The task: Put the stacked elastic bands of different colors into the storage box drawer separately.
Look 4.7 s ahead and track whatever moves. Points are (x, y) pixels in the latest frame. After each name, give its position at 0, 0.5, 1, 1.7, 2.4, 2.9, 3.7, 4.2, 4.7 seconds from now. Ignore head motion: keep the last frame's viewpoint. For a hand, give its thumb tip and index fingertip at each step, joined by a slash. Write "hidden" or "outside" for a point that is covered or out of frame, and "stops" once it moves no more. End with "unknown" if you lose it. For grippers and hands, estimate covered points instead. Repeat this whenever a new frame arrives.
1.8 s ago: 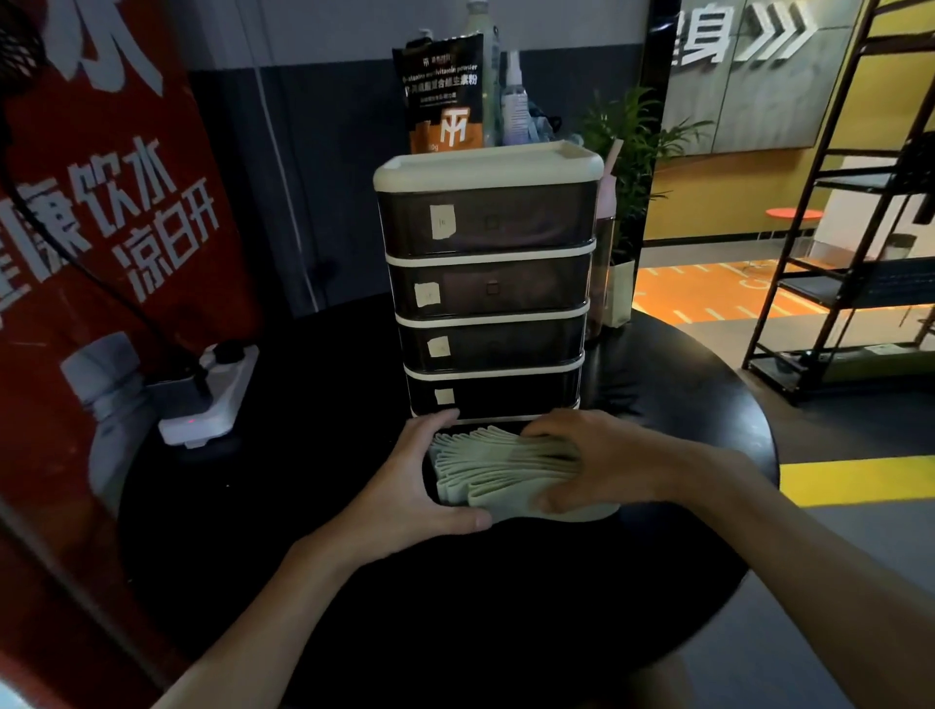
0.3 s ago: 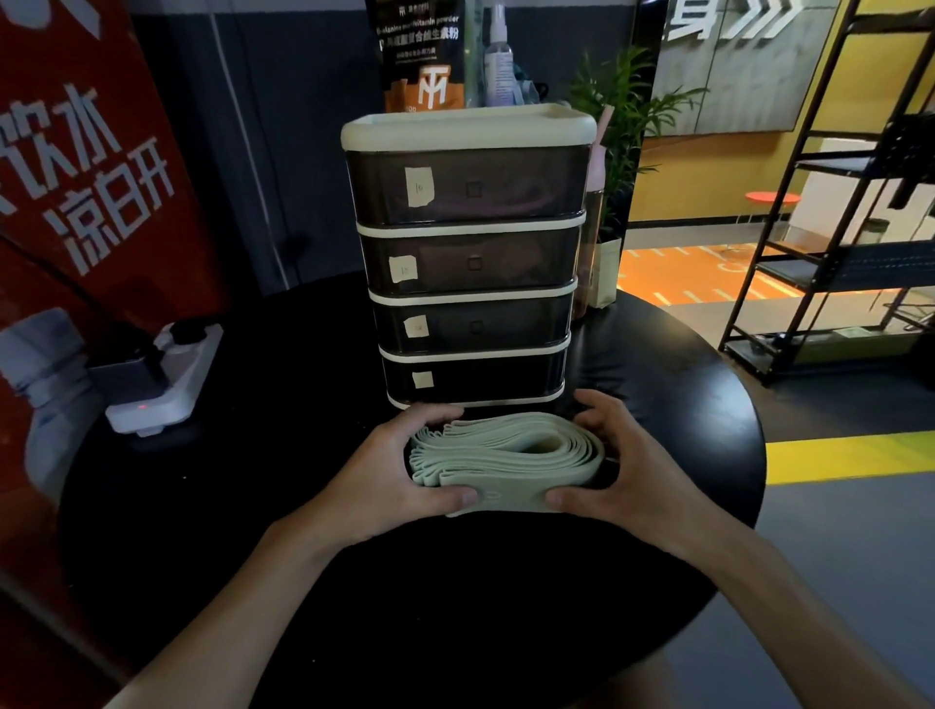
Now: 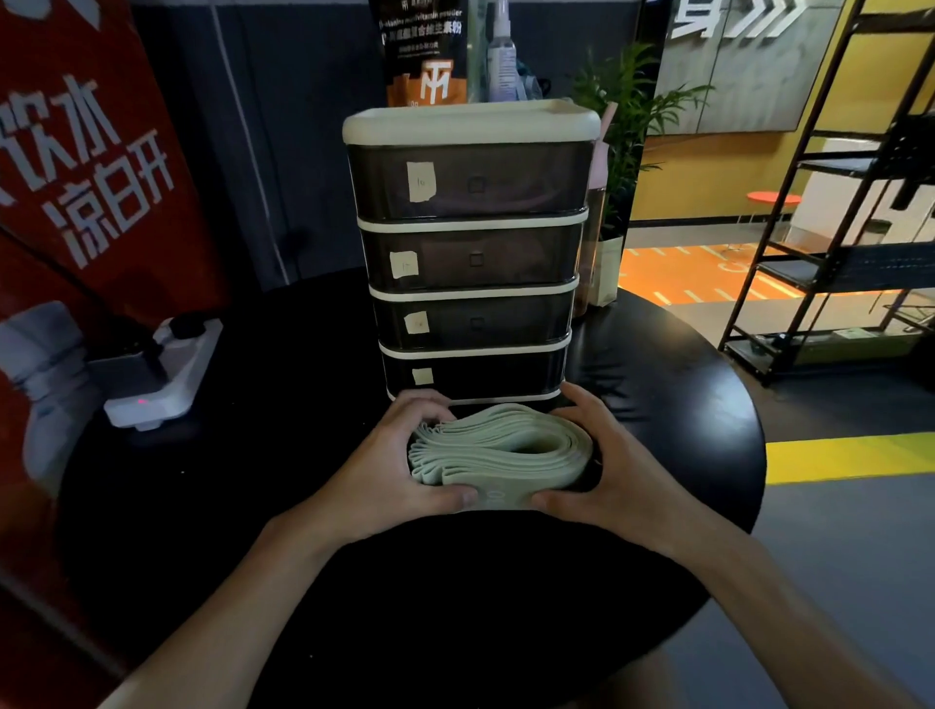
stack of pale green elastic bands: (501, 458) (498, 460) (495, 461) (503, 465) (502, 493) (515, 495) stops
smoky translucent drawer: (475, 374) (475, 374) (475, 374) (475, 374) (475, 374) (475, 374) (471, 360) (474, 383) (481, 403)
left hand: (480, 500)/(463, 428) (462, 490)/(457, 413) (458, 493)/(454, 418) (467, 454)/(446, 417) (461, 477)/(476, 473) (471, 462)/(479, 467) (424, 355)/(417, 332) (397, 380)/(403, 359) (384, 415)/(376, 394)
right hand: (530, 505)/(555, 382) (527, 497)/(540, 422) (523, 495)/(537, 418) (549, 453)/(566, 393) (543, 471)/(546, 440) (556, 434)/(547, 434) (517, 356)/(528, 318) (545, 372)/(564, 335) (573, 407)/(580, 378)

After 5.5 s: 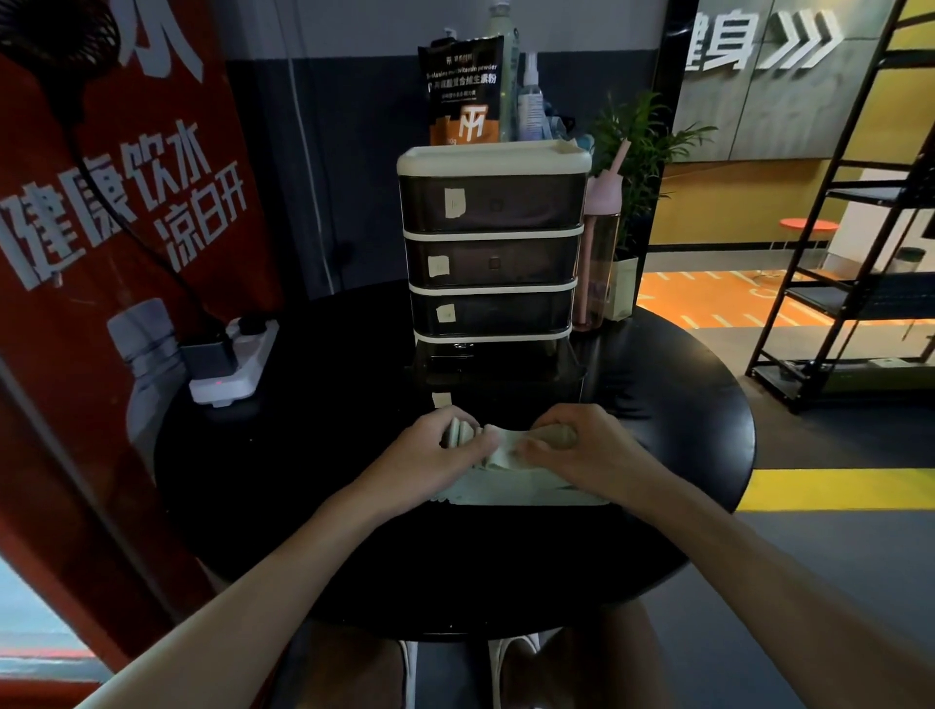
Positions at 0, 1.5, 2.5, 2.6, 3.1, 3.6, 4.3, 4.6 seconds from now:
stack of pale green elastic bands: (514, 468) (528, 481) (509, 371) (504, 343) (498, 357) (502, 366) (495, 360) (495, 360)
left hand: (503, 430)/(490, 437) (510, 528)/(489, 423) (473, 391)/(460, 332) (474, 360)/(458, 307) (477, 370)/(461, 329) (483, 380)/(464, 343) (463, 385)/(432, 308) (452, 415)/(431, 326)
right hand: (518, 440)/(527, 435) (552, 514)/(560, 446) (541, 402)/(557, 345) (533, 370)/(551, 317) (520, 375)/(532, 337) (519, 378)/(532, 346) (543, 375)/(564, 304) (543, 415)/(563, 317)

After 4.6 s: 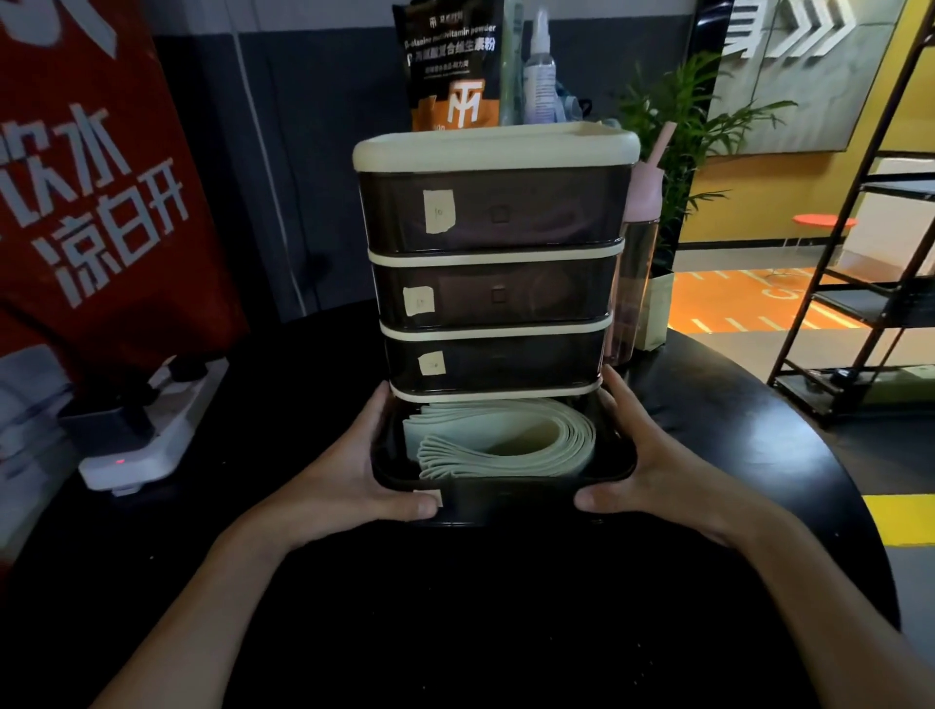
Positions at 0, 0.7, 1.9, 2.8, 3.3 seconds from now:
smoky translucent drawer: (504, 494) (506, 481) (492, 441) (347, 373) (351, 355)
white-framed storage box with drawers: (497, 294) (497, 294) (493, 307) (330, 273) (336, 260)
left hand: (439, 515)/(411, 378) (443, 492)/(402, 377) (435, 441)/(390, 362) (309, 379)/(267, 329) (312, 366)/(275, 317)
right hand: (572, 519)/(593, 364) (587, 495)/(585, 359) (552, 427)/(584, 370) (394, 362)/(418, 323) (398, 342)/(422, 315)

